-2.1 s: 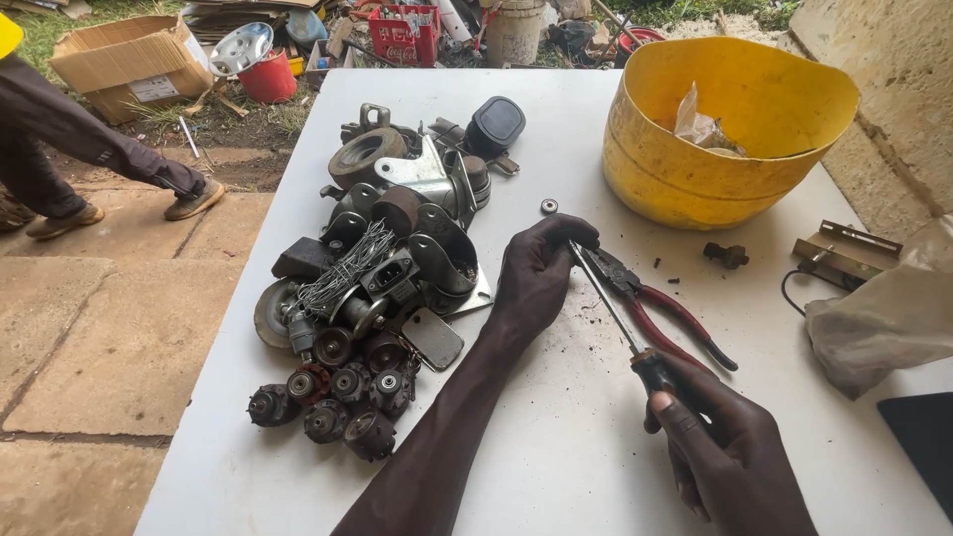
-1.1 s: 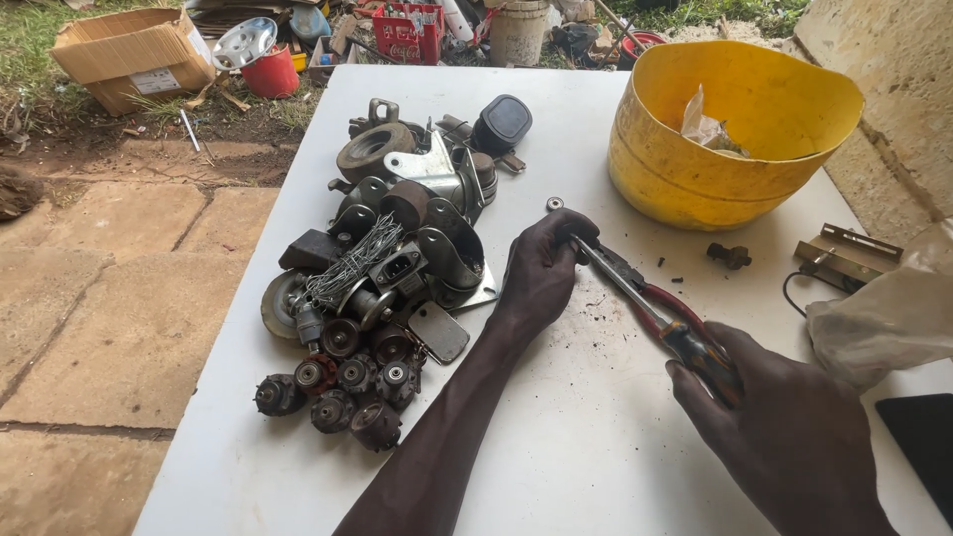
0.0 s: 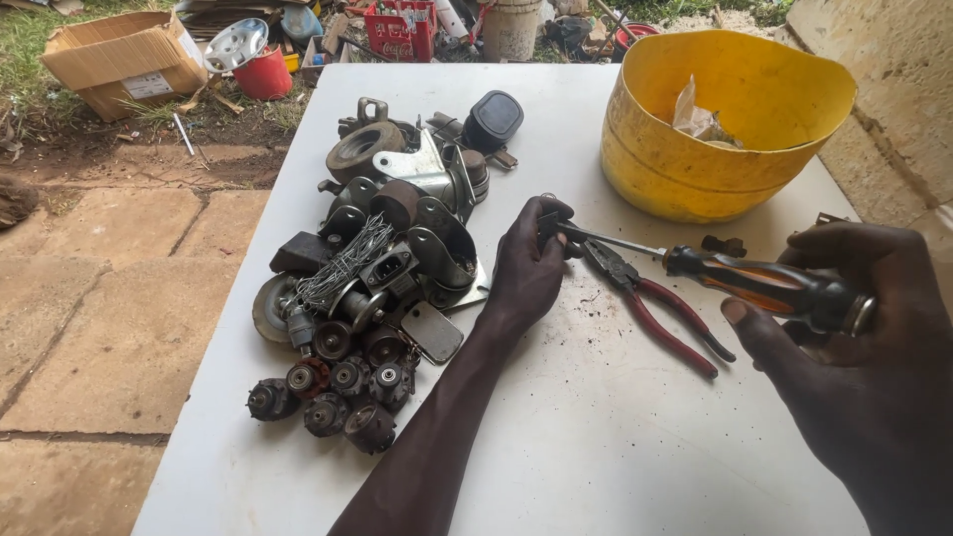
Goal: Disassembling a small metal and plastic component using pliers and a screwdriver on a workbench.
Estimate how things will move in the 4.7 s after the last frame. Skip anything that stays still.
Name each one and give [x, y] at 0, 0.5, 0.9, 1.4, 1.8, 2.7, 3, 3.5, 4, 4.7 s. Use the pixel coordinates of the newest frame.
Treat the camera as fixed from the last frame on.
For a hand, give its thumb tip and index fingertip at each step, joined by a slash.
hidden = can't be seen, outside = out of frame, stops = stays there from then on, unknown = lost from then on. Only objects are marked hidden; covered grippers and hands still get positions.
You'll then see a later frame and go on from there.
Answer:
black and orange screwdriver: [703, 266] [697, 255] [697, 248] [694, 255] [749, 255] [713, 334] [658, 370] [667, 375] stops
small metal lock body: [551, 226] [549, 225] [549, 226] [549, 228] [549, 224] [532, 231] [552, 238] [587, 269] [568, 258] [617, 270]
thin metal lock cover plate: hidden hidden hidden hidden hidden hidden hidden hidden [568, 258] [626, 270]
left hand: [557, 236]/[571, 218] [555, 236]/[567, 218] [556, 234]/[568, 218] [557, 236]/[569, 218] [557, 234]/[569, 214] [559, 208]/[568, 210] [592, 224]/[597, 218] [622, 260]/[631, 257] [557, 210]/[601, 206] [593, 216]/[649, 226]
right hand: [737, 306]/[806, 246] [729, 291]/[823, 190] [709, 303]/[812, 174] [737, 272]/[765, 222] [802, 284]/[837, 252] [773, 384]/[788, 337] [709, 428]/[685, 374] [629, 263]/[621, 256] [664, 256]/[664, 234] [614, 313]/[622, 236]

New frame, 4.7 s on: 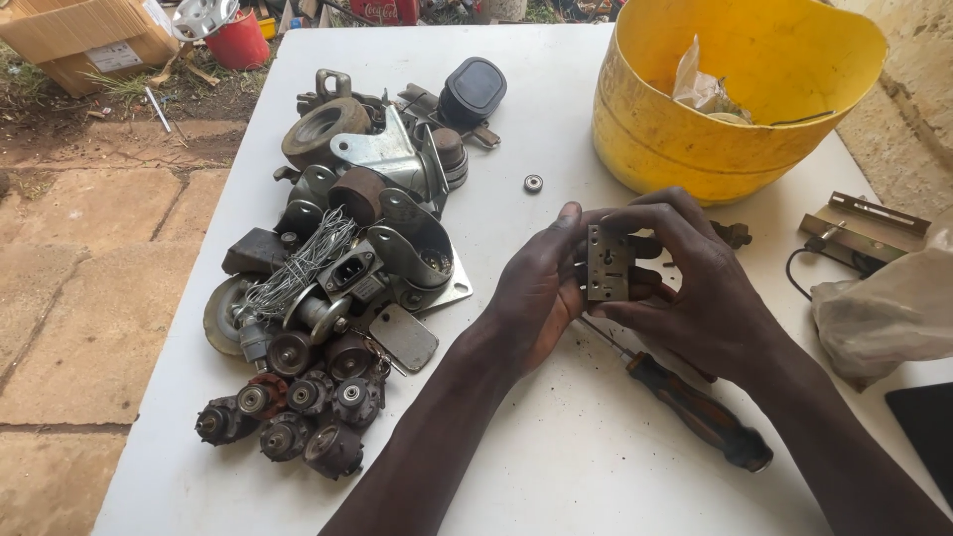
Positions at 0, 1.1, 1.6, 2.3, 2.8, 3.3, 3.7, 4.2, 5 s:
small metal lock body: [599, 264] [580, 270] [582, 262] [584, 247] [596, 257] stops
thin metal lock cover plate: [609, 264] [665, 218] [701, 258] [693, 261] [680, 263] [673, 268] [678, 266] [682, 262] [656, 294]
left hand: [572, 203]/[636, 211] [563, 277]/[597, 237] [584, 294]/[594, 237] [586, 282]/[593, 217] [581, 274]/[596, 230] [590, 287]/[596, 252] [586, 282]/[590, 261] [573, 259]/[585, 220] [582, 254]/[584, 271]
right hand: [595, 311]/[605, 225] [680, 260]/[662, 183] [627, 259]/[624, 247] [624, 249]/[618, 282] [610, 266]/[610, 293] [609, 262]/[609, 303] [617, 263]/[605, 294] [615, 270]/[614, 291] [587, 297]/[600, 256]

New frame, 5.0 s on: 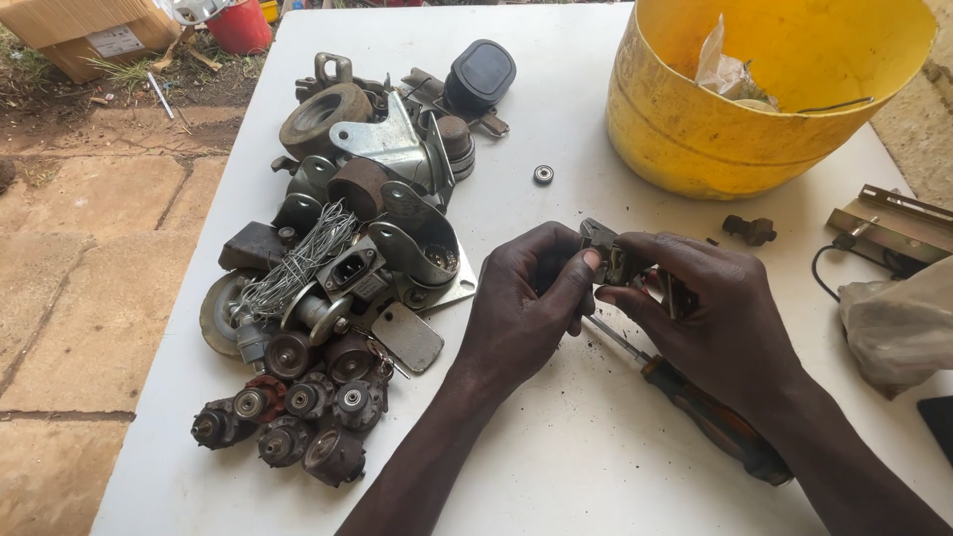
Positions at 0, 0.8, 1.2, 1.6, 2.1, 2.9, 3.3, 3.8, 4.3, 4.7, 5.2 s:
small metal lock body: [610, 264] [617, 263] [625, 268] [626, 273] [625, 276] [610, 248] [615, 248] [613, 258] [602, 283] stops
thin metal lock cover plate: [676, 296] [692, 279] [687, 277] [691, 275] [684, 278] [694, 269] [701, 268] [694, 275] [683, 291] stops
left hand: [598, 254]/[599, 271] [601, 260]/[604, 273] [614, 270]/[622, 276] [612, 271]/[621, 279] [610, 273]/[620, 281] [585, 254]/[602, 227] [605, 274]/[607, 222] [594, 257]/[605, 247] [598, 268]/[598, 289] [587, 267]/[608, 275] [597, 268]/[586, 296]
right hand: [601, 298]/[615, 254] [616, 278]/[603, 259] [630, 271]/[607, 269] [631, 269]/[603, 270] [627, 271]/[606, 288] [618, 283]/[617, 230] [622, 276]/[632, 236] [616, 291]/[622, 253] [610, 307]/[595, 270] [614, 307]/[601, 265] [609, 310]/[596, 278]

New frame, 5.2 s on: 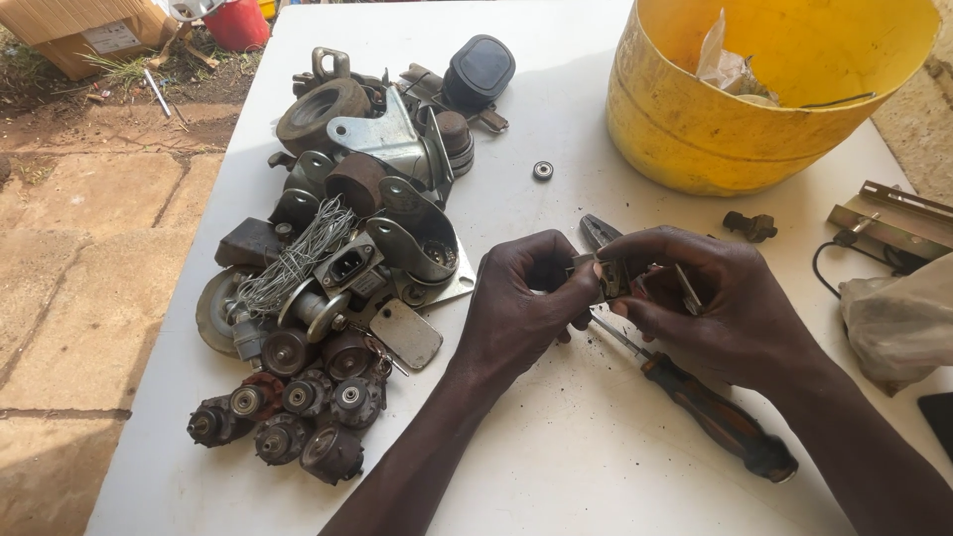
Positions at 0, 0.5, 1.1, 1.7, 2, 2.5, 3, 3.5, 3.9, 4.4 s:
small metal lock body: [605, 277] [604, 283] [603, 283] [616, 250] [614, 251] [609, 259] [613, 255] [639, 256] [633, 267] [619, 278]
thin metal lock cover plate: [689, 287] [680, 295] [679, 296] [699, 271] [700, 269] [700, 269] [698, 271] [704, 273] [701, 276] [695, 267]
left hand: [598, 265]/[587, 293] [601, 269]/[576, 300] [594, 267]/[578, 300] [583, 254]/[600, 258] [584, 247]/[600, 257] [581, 242]/[600, 269] [591, 249]/[607, 245] [615, 269]/[630, 244] [624, 277]/[627, 260] [605, 255]/[618, 265]
right hand: [610, 307]/[597, 275] [606, 316]/[597, 276] [600, 317]/[597, 281] [624, 280]/[626, 244] [618, 290]/[621, 241] [616, 299]/[623, 259] [615, 293]/[625, 241] [622, 272]/[639, 249] [620, 276]/[647, 277] [627, 262]/[616, 268]

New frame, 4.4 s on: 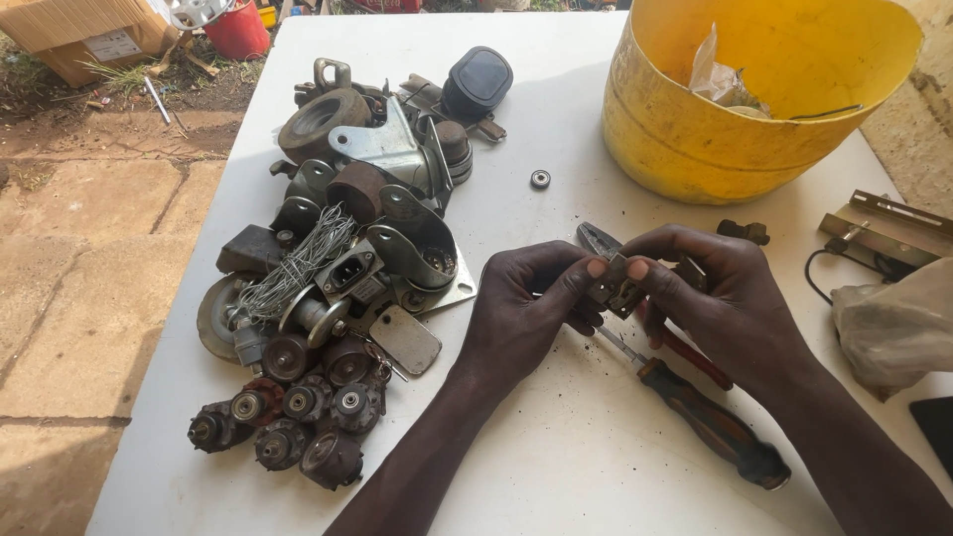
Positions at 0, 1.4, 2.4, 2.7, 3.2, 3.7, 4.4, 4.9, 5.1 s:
small metal lock body: [616, 284] [653, 264] [635, 289] [628, 282] [628, 288] [626, 293] [623, 267] [619, 276] [618, 275]
thin metal lock cover plate: [691, 274] [716, 248] [700, 265] [709, 262] [704, 267] [700, 273] [719, 259] [713, 261] [712, 260]
left hand: [603, 262]/[615, 271] [659, 318]/[633, 234] [657, 312]/[640, 275] [657, 312]/[632, 249] [657, 324]/[643, 254] [658, 327]/[644, 260] [630, 297]/[640, 249] [630, 297]/[643, 269] [629, 295]/[642, 267]
right hand: [624, 268]/[613, 275] [664, 230]/[666, 255] [642, 255]/[647, 287] [655, 240]/[646, 284] [656, 261]/[662, 288] [655, 265]/[665, 287] [652, 239]/[650, 262] [647, 243]/[644, 271] [652, 242]/[643, 270]

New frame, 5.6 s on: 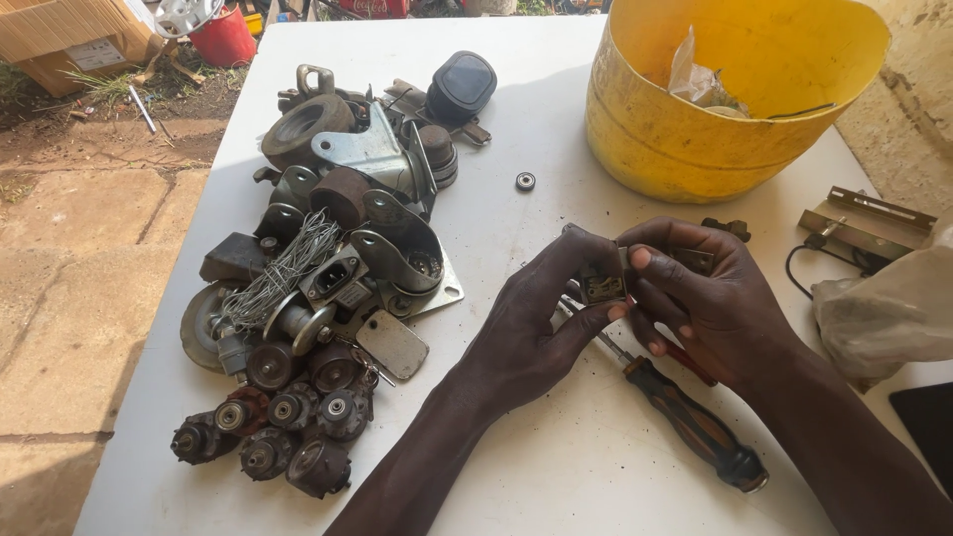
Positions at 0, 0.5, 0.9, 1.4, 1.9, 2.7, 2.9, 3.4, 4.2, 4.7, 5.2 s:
small metal lock body: [603, 281] [618, 281] [620, 286] [616, 282] [591, 253] [594, 254] [599, 256] [594, 264] [602, 264] [599, 263] [607, 275]
thin metal lock cover plate: [692, 259] [656, 289] [660, 291] [661, 293] [669, 296] [673, 288] [674, 278] [681, 268] hidden hidden hidden
left hand: [624, 302]/[622, 271] [599, 295]/[611, 271] [612, 297]/[619, 280] [599, 307]/[625, 263] [604, 279]/[596, 216] [604, 285]/[596, 220] [608, 281]/[610, 220] [609, 297]/[608, 233] [597, 278]/[605, 254] [593, 275]/[609, 218] [627, 301]/[627, 249]
right hand: [638, 258]/[616, 259] [576, 294]/[606, 274] [595, 300]/[623, 289] [588, 299]/[618, 280] [575, 306]/[620, 216] [594, 282]/[610, 252] [599, 280]/[623, 236] [619, 254]/[609, 266] [631, 244]/[603, 270] [633, 254]/[620, 268] [612, 269]/[607, 282]

